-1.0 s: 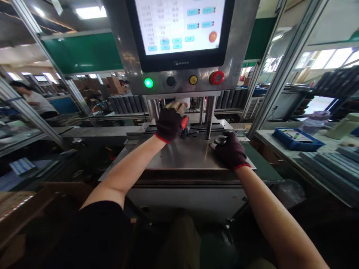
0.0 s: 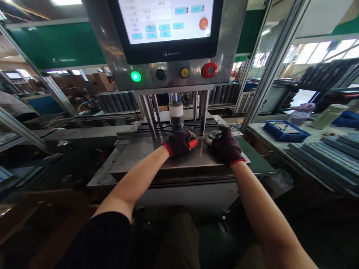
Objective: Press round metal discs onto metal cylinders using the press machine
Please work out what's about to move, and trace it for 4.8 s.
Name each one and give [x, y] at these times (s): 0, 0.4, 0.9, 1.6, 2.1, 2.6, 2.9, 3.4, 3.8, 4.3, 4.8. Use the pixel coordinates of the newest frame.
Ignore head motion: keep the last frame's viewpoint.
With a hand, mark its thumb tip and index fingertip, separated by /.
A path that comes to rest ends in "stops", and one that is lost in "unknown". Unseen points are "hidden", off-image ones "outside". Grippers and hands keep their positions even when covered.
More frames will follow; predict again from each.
left hand: [195, 142]/[197, 142] [194, 146]/[195, 145] [194, 146]/[195, 145] [194, 146]/[194, 145] [195, 146]/[194, 146] [194, 146]/[195, 145] [193, 147]/[196, 144] [193, 146]/[195, 144] [192, 146]/[195, 144] [193, 144]/[195, 142] [179, 109]/[172, 84]

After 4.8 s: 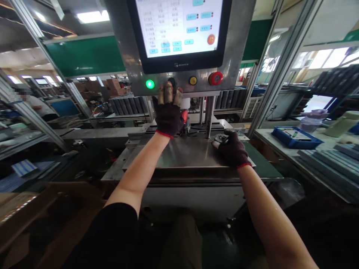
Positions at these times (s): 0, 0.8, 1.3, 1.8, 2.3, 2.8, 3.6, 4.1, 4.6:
left hand: [186, 113]/[181, 91] [199, 134]/[196, 131] unknown

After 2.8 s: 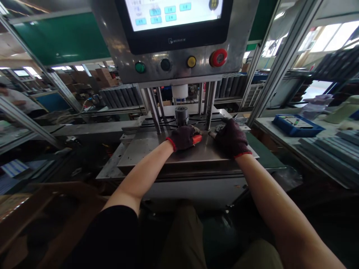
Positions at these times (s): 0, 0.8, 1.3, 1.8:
left hand: [198, 138]/[202, 135] [192, 134]/[197, 132] [185, 118]/[179, 113] unknown

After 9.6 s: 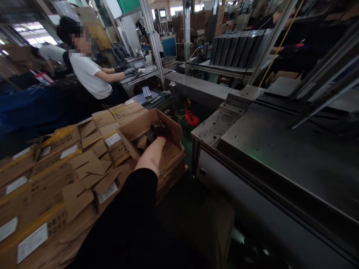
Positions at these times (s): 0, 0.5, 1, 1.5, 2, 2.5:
metal cylinder: hidden hidden hidden [352, 152] [353, 160] [348, 159]

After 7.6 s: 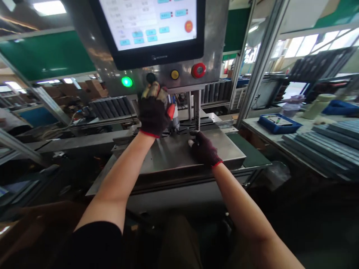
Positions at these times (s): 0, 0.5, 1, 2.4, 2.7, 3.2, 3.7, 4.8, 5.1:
left hand: [178, 109]/[170, 92] [181, 143]/[182, 142] [183, 146]/[183, 146] [182, 149]/[183, 146] [182, 148]/[184, 146] [182, 150]/[184, 146] [182, 150]/[184, 146] [179, 137]/[181, 132] [176, 116]/[167, 95]
right hand: [189, 142]/[189, 135] [184, 147]/[185, 140] [183, 149]/[184, 140] [184, 149]/[186, 140] [183, 149]/[187, 139] [184, 149]/[186, 140] stops

